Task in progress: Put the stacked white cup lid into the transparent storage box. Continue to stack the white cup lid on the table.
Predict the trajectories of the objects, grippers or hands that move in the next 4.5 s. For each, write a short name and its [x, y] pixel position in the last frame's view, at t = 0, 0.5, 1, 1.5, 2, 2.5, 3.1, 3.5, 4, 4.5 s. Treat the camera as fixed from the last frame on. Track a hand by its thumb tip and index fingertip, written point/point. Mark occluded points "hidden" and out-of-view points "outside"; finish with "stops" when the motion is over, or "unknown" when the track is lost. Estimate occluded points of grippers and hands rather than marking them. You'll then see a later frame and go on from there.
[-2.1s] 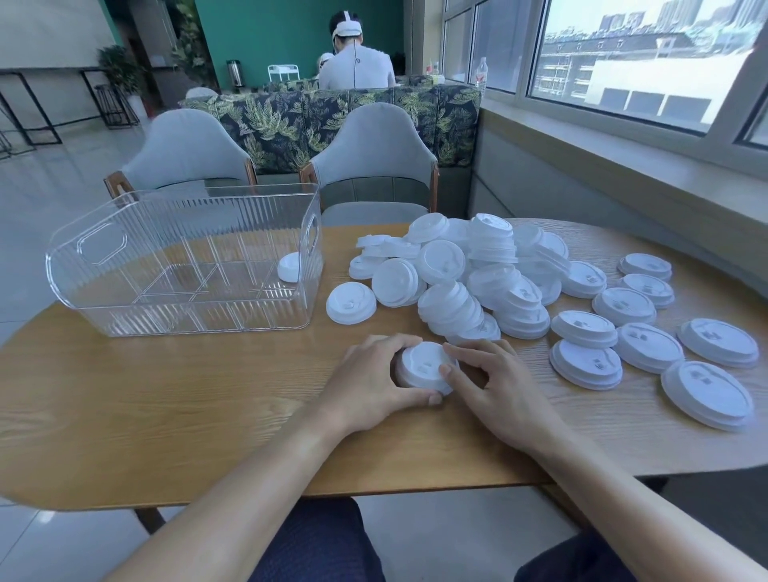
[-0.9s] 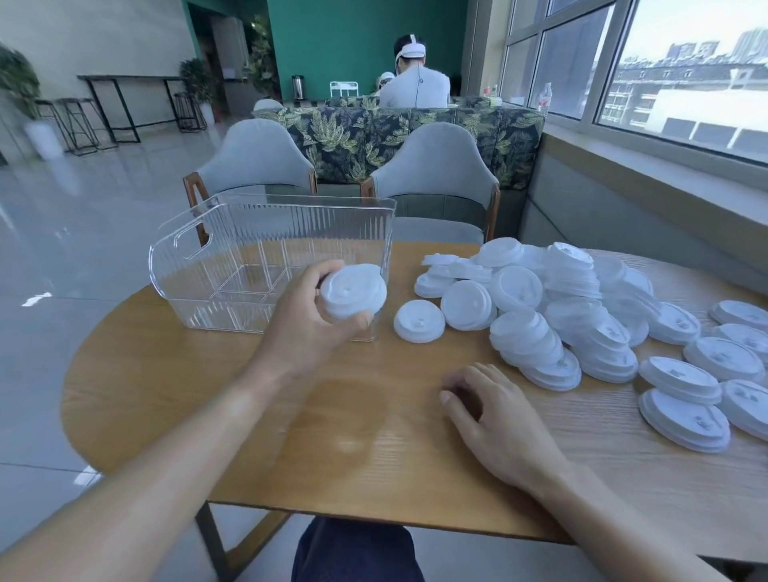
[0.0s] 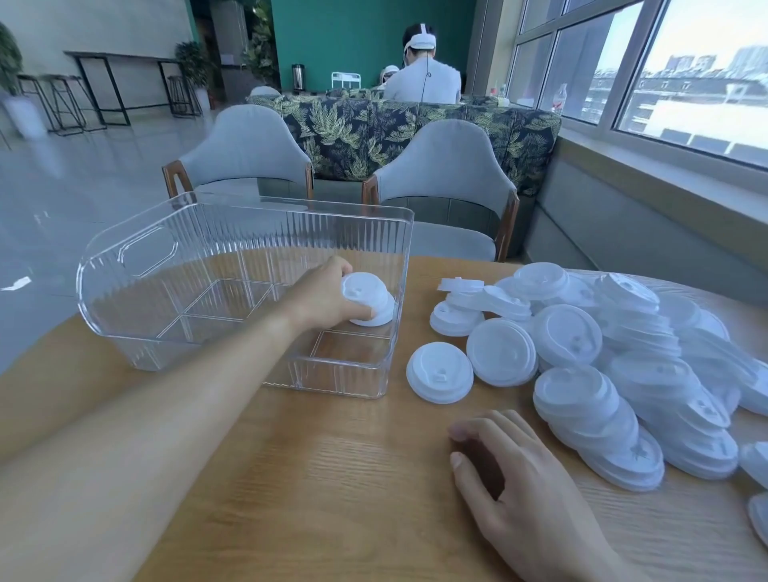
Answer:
stack of white cup lids: [364, 293] [373, 300] [371, 300] [371, 298] [372, 307] stops
left hand: [373, 314]/[352, 277] [385, 319]/[363, 285] [383, 320]/[364, 290] [384, 318]/[360, 267] [372, 281]/[370, 270] [474, 407]/[465, 443] [568, 501]/[572, 488] [594, 457]/[563, 410] [597, 411]/[557, 389] [617, 408]/[555, 374]
right hand: [456, 459]/[450, 447] [454, 458]/[448, 446] [454, 460]/[449, 447] [457, 460]/[451, 446] [485, 476]/[478, 466] [582, 533]/[578, 528] outside [761, 563]/[757, 557] outside outside

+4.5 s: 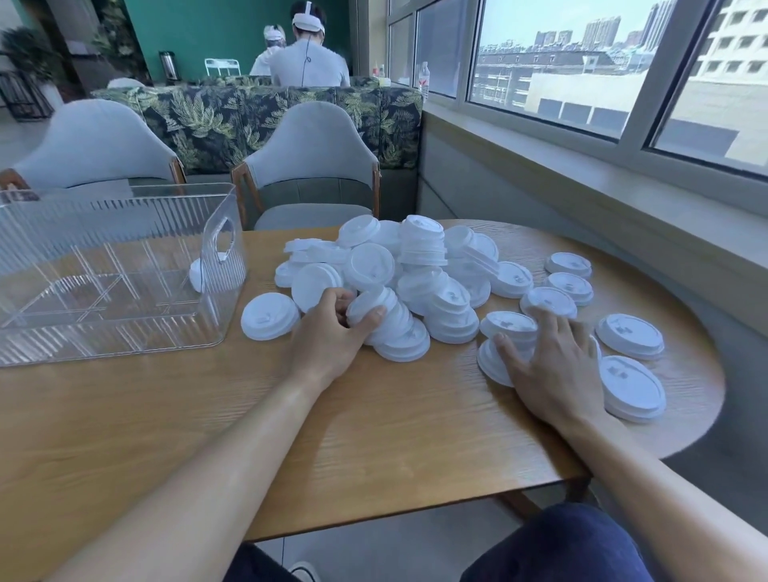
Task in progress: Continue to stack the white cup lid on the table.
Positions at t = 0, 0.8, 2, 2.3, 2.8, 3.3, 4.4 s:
white cup lid: [370, 305] [345, 323] [311, 357] [312, 355] [315, 358] [316, 358] [330, 357]
white cup lid: [509, 326] [507, 320] [383, 385] [380, 384] [386, 386] [387, 385] [380, 387]
left hand: [383, 306]/[354, 296] [364, 343]/[328, 307] [314, 384]/[305, 324] [337, 367]/[306, 323] [326, 367]/[303, 317] [334, 373]/[298, 314] [335, 384]/[316, 328]
right hand: [501, 334]/[530, 307] [498, 332]/[524, 306] [376, 417]/[382, 350] [366, 407]/[378, 352] [369, 413]/[383, 355] [369, 412]/[390, 352] [372, 422]/[387, 359]

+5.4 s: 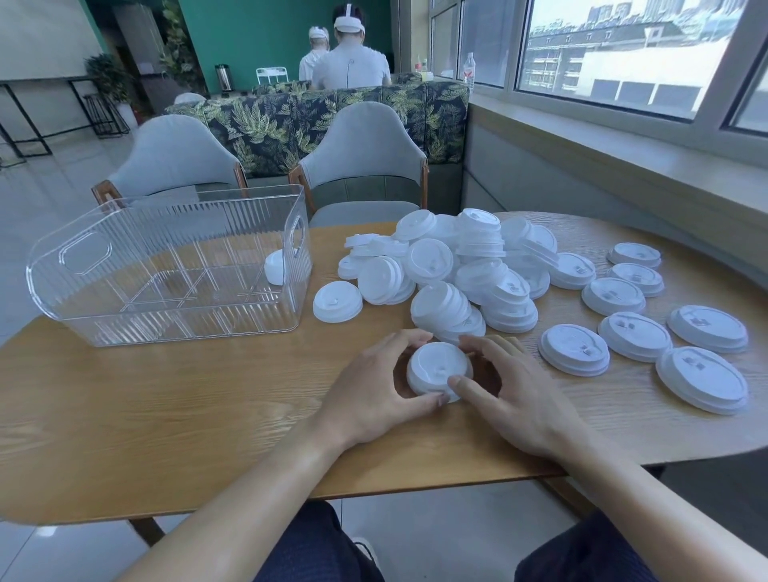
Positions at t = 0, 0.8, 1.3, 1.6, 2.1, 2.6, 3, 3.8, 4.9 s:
white cup lid: [438, 367] [439, 369] [439, 369] [438, 369] [440, 370] [423, 358] [408, 342] [435, 371] [438, 371]
white cup lid: [574, 349] [574, 349] [574, 349] [574, 348] [581, 345] [534, 360] [457, 381] [435, 397] hidden
left hand: [447, 398]/[430, 339] [445, 399]/[430, 343] [454, 402]/[430, 336] [453, 399]/[432, 334] [457, 398]/[435, 334] [441, 388]/[420, 337] [419, 367]/[403, 323] [448, 405]/[428, 339] [456, 402]/[431, 334]
right hand: [454, 375]/[458, 338] [448, 383]/[452, 341] [491, 363]/[491, 338] [570, 356]/[572, 320] [571, 357]/[583, 315] [517, 372]/[531, 332] [437, 396]/[455, 353] [486, 374]/[475, 343] [458, 383]/[456, 346]

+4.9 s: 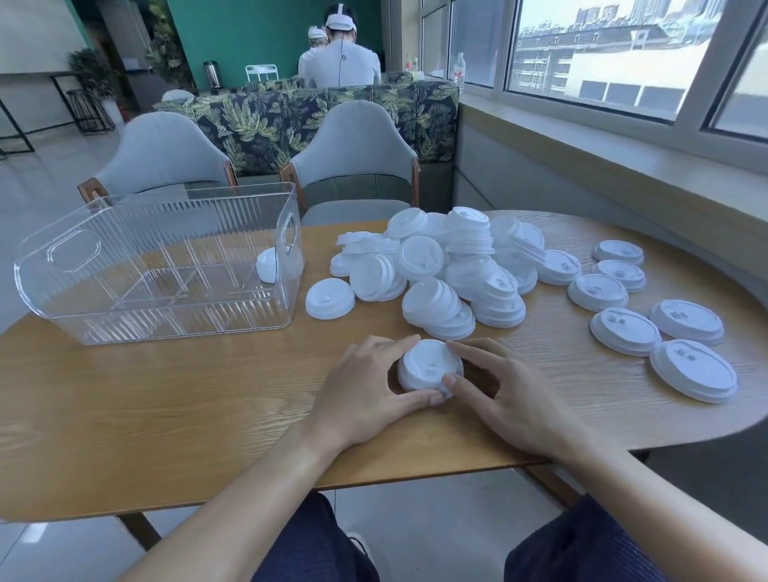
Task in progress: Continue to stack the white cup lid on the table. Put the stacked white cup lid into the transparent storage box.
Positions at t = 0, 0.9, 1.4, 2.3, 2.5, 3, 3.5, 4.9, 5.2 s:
white cup lid: [428, 365] [410, 364] [269, 279] [268, 251] [272, 255] stops
left hand: [446, 394]/[422, 329] [427, 397]/[400, 346] [280, 307]/[259, 256] [272, 266]/[259, 241] [276, 269]/[266, 245] [281, 271]/[271, 250] [285, 264]/[259, 223] [407, 327]/[392, 305] [431, 311]/[407, 296]
right hand: [448, 376]/[446, 340] [446, 374]/[445, 351] [373, 375]/[372, 367] [345, 362]/[341, 348] [346, 362]/[340, 347] [345, 361]/[339, 348] [345, 358]/[340, 347] [483, 372]/[479, 365] [514, 354]/[511, 344]

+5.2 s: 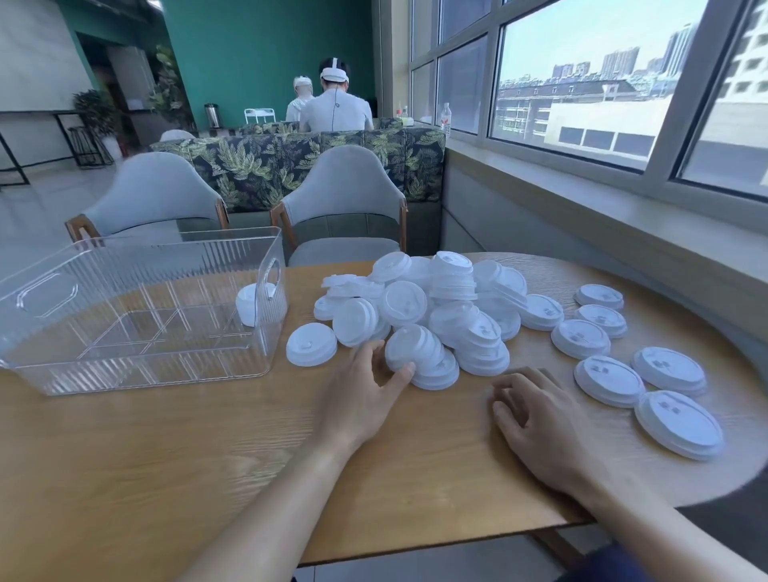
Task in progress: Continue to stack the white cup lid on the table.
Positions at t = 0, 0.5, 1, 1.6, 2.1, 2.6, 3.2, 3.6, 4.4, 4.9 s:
white cup lid: [408, 347] [405, 345] [403, 345] [379, 353] [328, 382] [336, 390] [346, 389] [343, 386] [344, 385] [387, 400]
white cup lid: [610, 380] [602, 383] [604, 380] [499, 399] [413, 427] stops
left hand: [411, 362]/[389, 344] [416, 347]/[396, 340] [415, 348]/[393, 334] [390, 364]/[367, 337] [330, 396]/[312, 348] [339, 403]/[325, 351] [352, 400]/[348, 349] [363, 393]/[331, 356] [364, 397]/[333, 348] [394, 420]/[382, 358]
right hand: [497, 406]/[494, 396] [584, 403]/[589, 373] [584, 376]/[618, 366] [479, 416]/[488, 371] [393, 457]/[397, 389] [399, 457]/[411, 383] [397, 456]/[411, 384] [397, 456]/[414, 383] [401, 453]/[416, 384] [406, 448]/[416, 387]

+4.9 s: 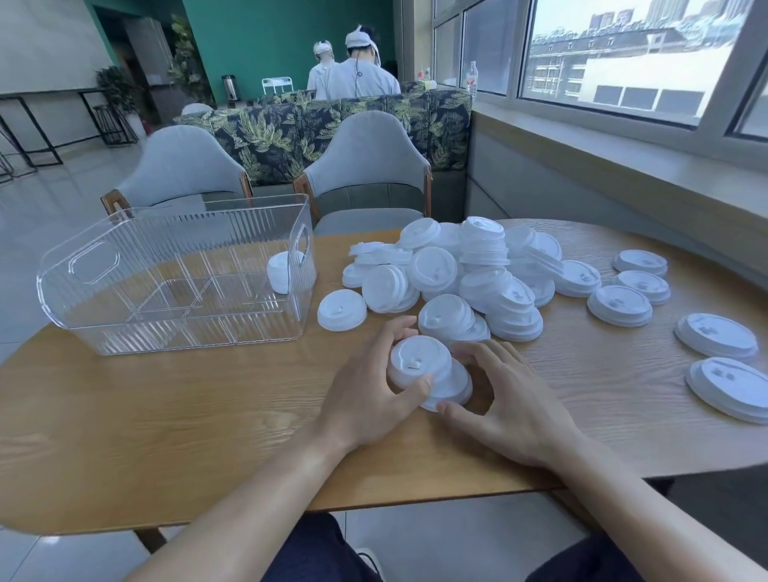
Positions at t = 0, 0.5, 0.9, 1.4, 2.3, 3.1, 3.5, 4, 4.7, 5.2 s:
white cup lid: [419, 362] [408, 349] [414, 355] [425, 365] [436, 379] [436, 380] [436, 379] [425, 373] [419, 365] [417, 365]
left hand: [428, 379]/[415, 321] [416, 361]/[401, 313] [422, 366]/[405, 317] [432, 379]/[419, 323] [447, 399]/[433, 343] [449, 403]/[434, 351] [450, 407]/[429, 335] [447, 400]/[417, 342] [433, 384]/[413, 328] [441, 385]/[411, 322]
right hand: [440, 406]/[448, 349] [446, 401]/[451, 351] [435, 406]/[444, 351] [465, 380]/[461, 344] [447, 383]/[448, 352] [446, 384]/[447, 354] [462, 369]/[460, 364] [464, 360]/[464, 340] [427, 322]/[446, 278] [427, 338]/[438, 297]

